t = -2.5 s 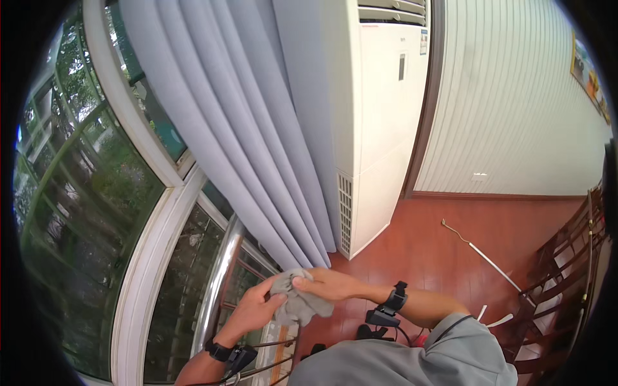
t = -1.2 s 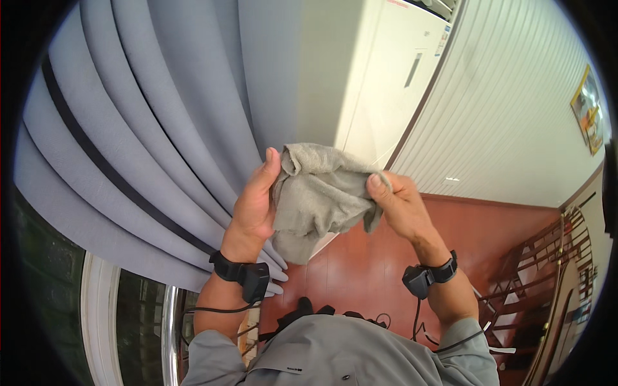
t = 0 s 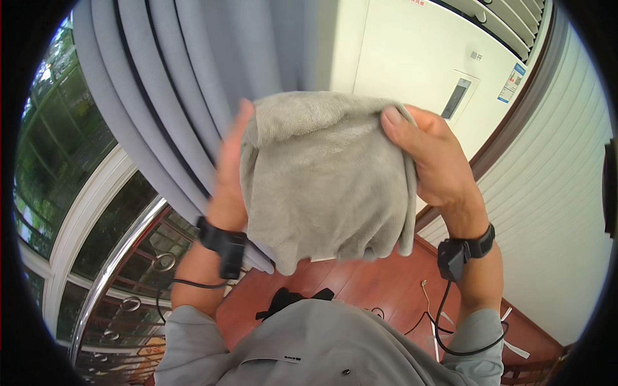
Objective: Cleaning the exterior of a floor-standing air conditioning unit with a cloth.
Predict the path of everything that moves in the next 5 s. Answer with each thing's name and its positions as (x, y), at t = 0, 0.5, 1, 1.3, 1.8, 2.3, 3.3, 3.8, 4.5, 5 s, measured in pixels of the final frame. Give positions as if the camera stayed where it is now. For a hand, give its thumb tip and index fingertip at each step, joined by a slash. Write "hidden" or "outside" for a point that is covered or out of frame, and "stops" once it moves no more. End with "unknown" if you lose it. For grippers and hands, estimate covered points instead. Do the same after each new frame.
gray cleaning cloth: (326, 179) (303, 211) (335, 207) (347, 215) (293, 247) (318, 264) (333, 86) (330, 208) (290, 174) (324, 142)
left hand: (255, 98)/(296, 94) (260, 205)/(281, 185) (355, 211)/(357, 178) (358, 216)/(347, 177) (328, 214)/(310, 183) (309, 238)/(332, 244) (346, 102)/(337, 70) (338, 236)/(324, 204) (316, 140)/(293, 103) (349, 129)/(321, 91)
right hand: (379, 114)/(355, 125) (362, 186)/(362, 172) (422, 111)/(428, 84) (416, 131)/(410, 113) (293, 159)/(278, 147) (373, 160)/(367, 150) (398, 139)/(393, 126) (479, 126)/(478, 108) (560, 103)/(561, 76) (566, 98)/(568, 82)

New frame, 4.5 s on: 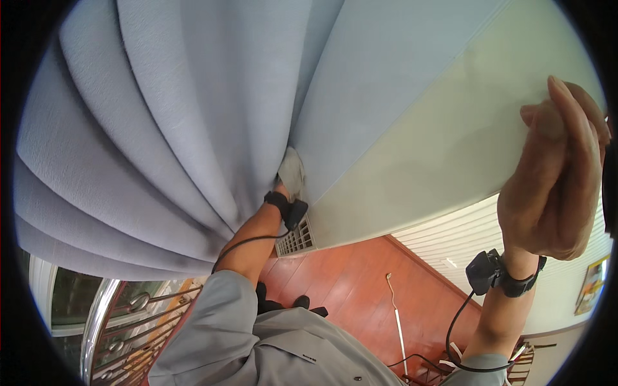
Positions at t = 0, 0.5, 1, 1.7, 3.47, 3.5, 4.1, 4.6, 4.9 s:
gray cleaning cloth: (293, 174) (326, 143) (316, 208) (323, 236) (480, 140) (494, 139) (438, 163) (419, 248) (432, 258)
left hand: (319, 141)/(296, 105) (350, 130)/(324, 93) (328, 203)/(293, 167) (335, 214)/(282, 182) (465, 152)/(503, 155) (479, 147)/(516, 149) (440, 181)/(475, 179) (441, 232)/(447, 210) (464, 235)/(479, 211)
right hand: (554, 105)/(556, 78) (562, 100)/(565, 84) (548, 75)/(551, 65) outside (443, 237)/(465, 207) (456, 238)/(477, 208) (409, 216)/(453, 174) (404, 259)/(404, 208) (429, 246)/(420, 205)

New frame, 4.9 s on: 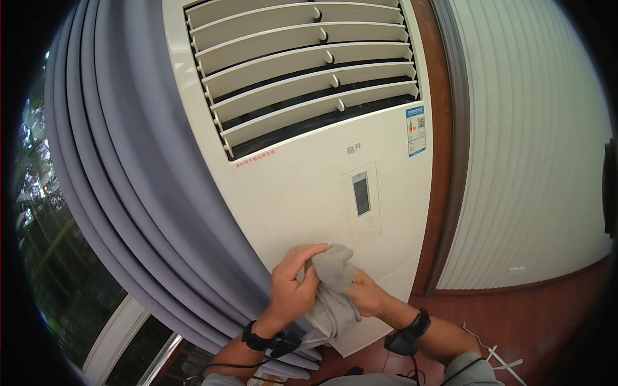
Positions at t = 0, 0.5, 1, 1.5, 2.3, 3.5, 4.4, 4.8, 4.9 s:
gray cleaning cloth: (331, 288) (283, 168) (276, 157) (369, 133) (431, 186) (403, 152) (422, 202) (435, 166) (433, 180)
left hand: (319, 262)/(319, 244) (251, 220)/(228, 197) (271, 227)/(253, 207) (261, 228)/(248, 209) (270, 230)/(243, 214) (272, 228)/(244, 213) (271, 230)/(243, 215) (267, 231)/(241, 217) (265, 231)/(240, 217)
right hand: (329, 283)/(317, 265) (300, 184)/(283, 143) (287, 171)/(269, 159) (369, 146)/(364, 125) (429, 186)/(431, 172) (399, 167)/(397, 148) (422, 210)/(422, 194) (434, 170)/(432, 150) (432, 184)/(426, 171)

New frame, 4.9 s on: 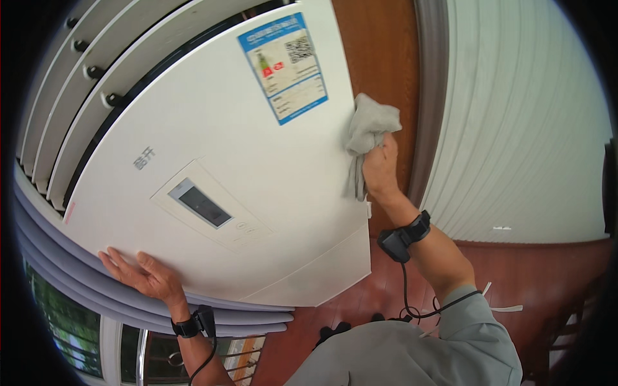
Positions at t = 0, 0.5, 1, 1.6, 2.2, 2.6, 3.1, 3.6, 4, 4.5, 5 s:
gray cleaning cloth: (368, 135) (364, 224) (372, 232) (334, 237) (223, 300) (189, 275) (284, 283) (190, 281) (187, 299) (292, 291) (323, 259)
left hand: (137, 255)/(110, 248) (135, 255)/(108, 249) (139, 251)/(110, 246) (140, 248)/(111, 242) (160, 277)/(138, 266) (186, 294)/(165, 278) (204, 294)/(176, 278) (207, 294)/(183, 277) (223, 306)/(212, 291) (239, 313)/(231, 298) (240, 308)/(233, 294)
right hand: (367, 141)/(357, 120) (365, 214)/(359, 213) (370, 231)/(369, 225) (329, 232)/(329, 226) (222, 300)/(217, 292) (183, 275)/(182, 268) (281, 275)/(277, 266) (187, 278)/(182, 265) (204, 290)/(184, 285) (299, 286)/(291, 276) (323, 254)/(326, 246)

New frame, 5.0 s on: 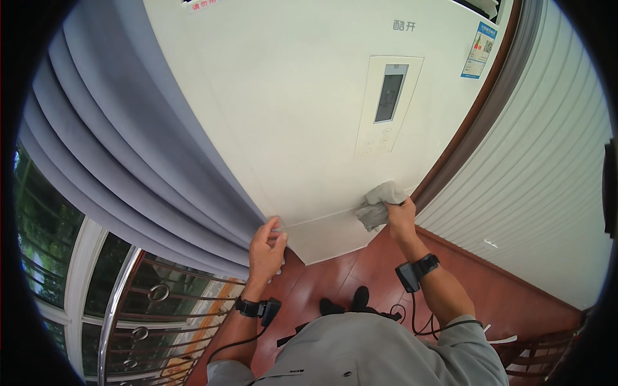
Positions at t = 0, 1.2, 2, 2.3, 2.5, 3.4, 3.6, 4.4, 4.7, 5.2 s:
gray cleaning cloth: (380, 204) (300, 224) (405, 199) (427, 170) (442, 141) (422, 178) (434, 157) (467, 81) (488, 56) (475, 95)
left hand: (284, 236)/(278, 218) (296, 260)/(293, 250) (344, 224)/(338, 210) (365, 194)/(358, 182) (371, 188)/(363, 180) (405, 206)/(405, 192) (421, 197)/(422, 182) (460, 130)/(468, 108) (451, 132)/(460, 111) (448, 143)/(454, 120)
right hand: (382, 198)/(384, 193) (312, 219)/(304, 209) (410, 195)/(410, 188) (432, 167)/(428, 159) (450, 138)/(443, 124) (424, 174)/(418, 172) (435, 151)/(430, 143) (462, 99)/(471, 67) (482, 68)/(492, 39) (478, 114)/(476, 86)

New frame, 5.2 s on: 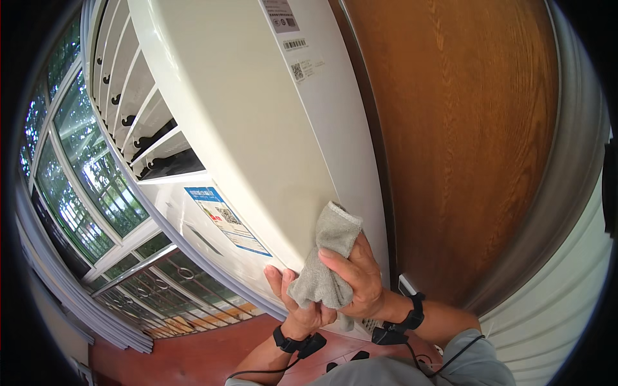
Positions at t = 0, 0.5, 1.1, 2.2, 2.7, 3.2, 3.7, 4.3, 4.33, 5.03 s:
gray cleaning cloth: (326, 261) (330, 141) (386, 214) (369, 233) (380, 289) (368, 317) (373, 284) (382, 234) (383, 235) (368, 308)
left hand: (329, 298)/(304, 278) (330, 291)/(304, 273) (332, 294)/(303, 275) (339, 297)/(311, 279) (338, 301)/(301, 277) (333, 297)/(301, 278) (338, 307)/(318, 292) unknown
right hand: (314, 290)/(318, 247) (325, 155)/(331, 112) (381, 218)/(379, 219) (361, 252)/(375, 215) (377, 292)/(374, 289) (364, 318)/(366, 325) (373, 284)/(375, 286) (382, 239)/(382, 240) (382, 240)/(382, 241) (366, 313)/(364, 309)

